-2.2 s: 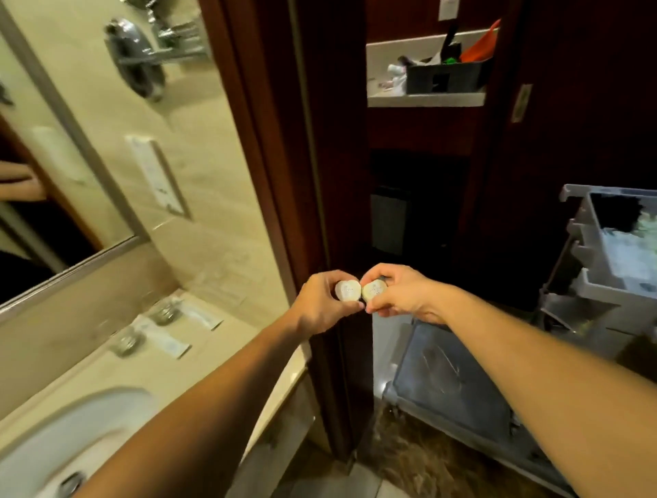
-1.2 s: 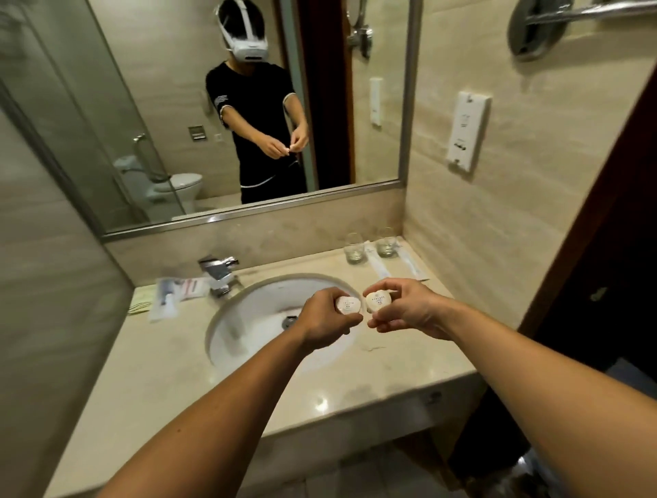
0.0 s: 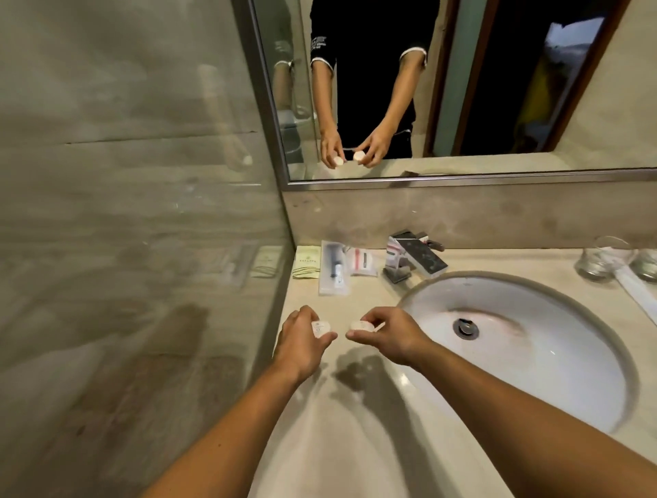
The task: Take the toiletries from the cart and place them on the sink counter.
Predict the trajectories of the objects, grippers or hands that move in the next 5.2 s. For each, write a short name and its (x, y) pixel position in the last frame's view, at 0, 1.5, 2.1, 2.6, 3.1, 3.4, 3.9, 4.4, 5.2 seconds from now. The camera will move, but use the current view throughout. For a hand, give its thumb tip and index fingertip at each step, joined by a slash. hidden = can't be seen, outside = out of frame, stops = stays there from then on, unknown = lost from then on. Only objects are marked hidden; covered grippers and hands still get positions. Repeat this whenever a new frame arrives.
small round white soap: (320, 329) (312, 306) (314, 312) (314, 312) hidden hidden hidden hidden hidden
small round white soap: (362, 328) (339, 309) (339, 309) (339, 309) (339, 309) hidden hidden hidden hidden
left hand: (334, 331)/(317, 326) (328, 313)/(310, 286) (408, 402)/(392, 360) outside outside unknown
right hand: (345, 335)/(361, 331) (351, 318)/(363, 301) (470, 396)/(476, 363) outside unknown

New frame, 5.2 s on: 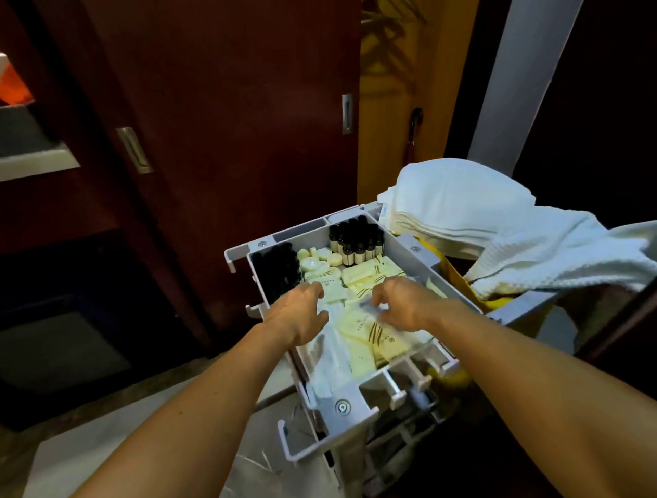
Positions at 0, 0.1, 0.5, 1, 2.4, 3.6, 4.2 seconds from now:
pale yellow toiletry packets: hidden hidden (367, 319) (367, 319) (347, 298) (366, 286) (355, 263)
left hand: (327, 308)/(320, 291) (330, 305)/(325, 289) (368, 346)/(369, 299) (356, 322)/(354, 297) (336, 296)/(328, 303) (338, 294)/(333, 267) (347, 254)/(346, 259)
right hand: (374, 311)/(375, 306) (376, 309)/(375, 303) (377, 336)/(372, 302) (384, 324)/(379, 294) (358, 310)/(360, 309) (372, 297)/(376, 278) (367, 250)/(375, 250)

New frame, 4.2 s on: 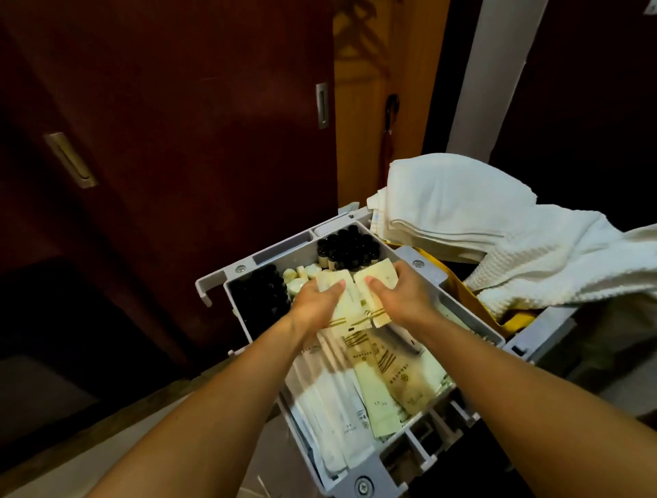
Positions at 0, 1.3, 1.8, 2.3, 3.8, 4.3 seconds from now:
pale yellow toiletry packets: (357, 295) outside outside hidden hidden hidden
left hand: (345, 281)/(342, 285) outside outside unknown
right hand: (368, 275)/(377, 274) outside outside unknown

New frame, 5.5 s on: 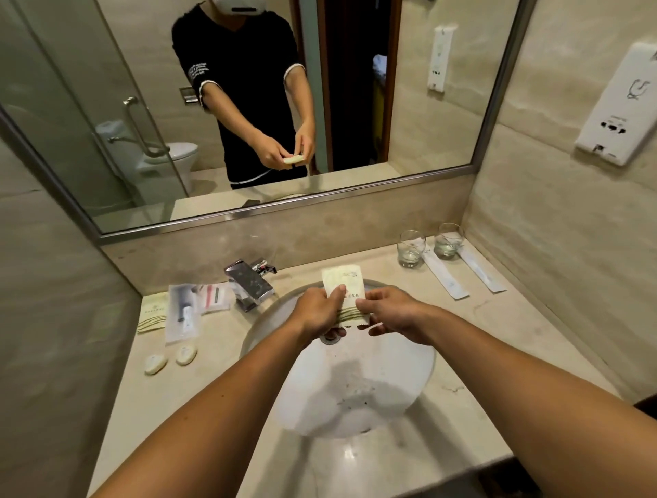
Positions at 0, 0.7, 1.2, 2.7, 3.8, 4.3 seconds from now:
pale yellow toiletry packets: (345, 294) (374, 260) (379, 258) (377, 252) (381, 262) (381, 262)
left hand: (339, 289)/(343, 305) (367, 268)/(366, 275) (381, 275)/(371, 259) (381, 267)/(373, 262) (368, 302)/(357, 284) (422, 381)/(406, 342)
right hand: (356, 304)/(350, 311) (385, 269)/(384, 270) (387, 270)/(384, 269) (385, 275)/(384, 251) (396, 292)/(384, 271) (480, 376)/(463, 332)

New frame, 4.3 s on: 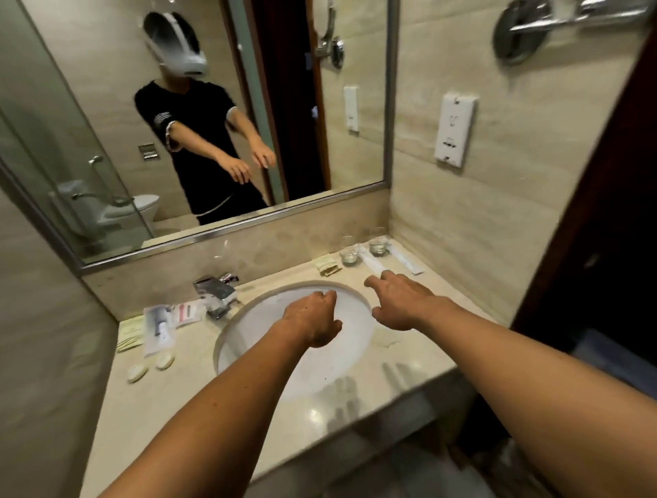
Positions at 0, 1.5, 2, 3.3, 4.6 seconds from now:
left hand: (341, 318)/(332, 298) outside outside outside outside
right hand: (375, 304)/(366, 282) outside outside outside outside

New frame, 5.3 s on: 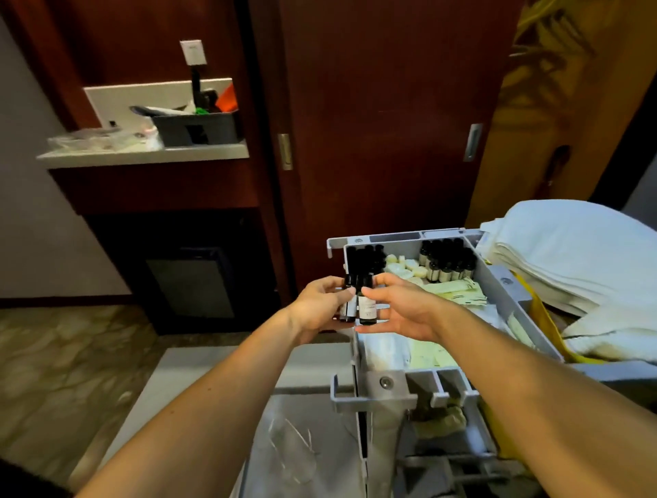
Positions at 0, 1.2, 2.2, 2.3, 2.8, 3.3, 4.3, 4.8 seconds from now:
small dark bottle with white label: (348, 302) outside hidden hidden hidden hidden hidden hidden
small dark bottle with white label: (368, 302) outside hidden hidden hidden hidden hidden hidden
left hand: (353, 292)/(358, 291) outside unknown
right hand: (359, 293)/(358, 288) outside unknown

